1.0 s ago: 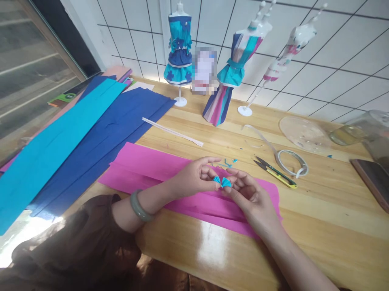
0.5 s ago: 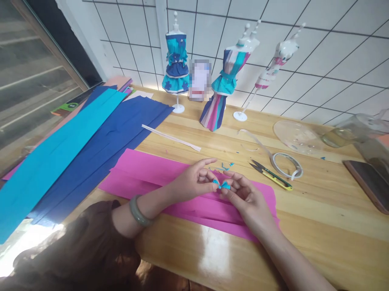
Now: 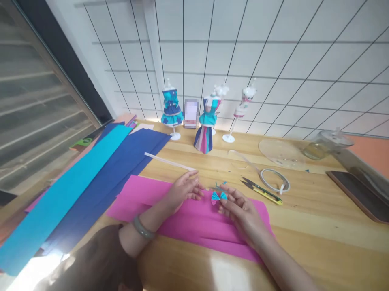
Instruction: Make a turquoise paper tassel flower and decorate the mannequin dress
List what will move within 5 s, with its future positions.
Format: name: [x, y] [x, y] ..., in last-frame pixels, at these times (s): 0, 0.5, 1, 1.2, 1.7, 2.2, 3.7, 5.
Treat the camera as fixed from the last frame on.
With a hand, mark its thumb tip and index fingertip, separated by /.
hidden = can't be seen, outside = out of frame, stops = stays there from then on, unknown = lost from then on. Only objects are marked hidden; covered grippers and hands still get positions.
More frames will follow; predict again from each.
turquoise pleated paper bow: [219, 197] [223, 199] [220, 200] [222, 199] [224, 199] [245, 189] [249, 131] [247, 131]
mini mannequin in long striped dress: [207, 123] [207, 123] [207, 125] [207, 125] [208, 125] [222, 154] [226, 159] [225, 159]
left hand: [200, 179]/[198, 172] [196, 144]/[188, 135] [214, 119]/[198, 97] [215, 117]/[199, 95] [217, 115]/[201, 93] [230, 143]/[214, 111] [236, 151]/[227, 117] [235, 151]/[224, 116]
right hand: [223, 200]/[222, 188] [226, 200]/[224, 188] [226, 201]/[221, 190] [228, 201]/[222, 189] [229, 201]/[223, 188] [251, 192]/[245, 181] [257, 134]/[263, 128] [254, 134]/[256, 128]

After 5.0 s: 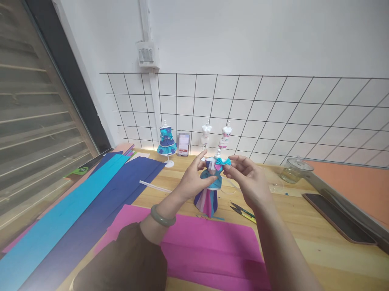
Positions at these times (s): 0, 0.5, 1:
right hand: [226, 165]/[229, 160] [227, 165]/[227, 163] [229, 167]/[221, 165]

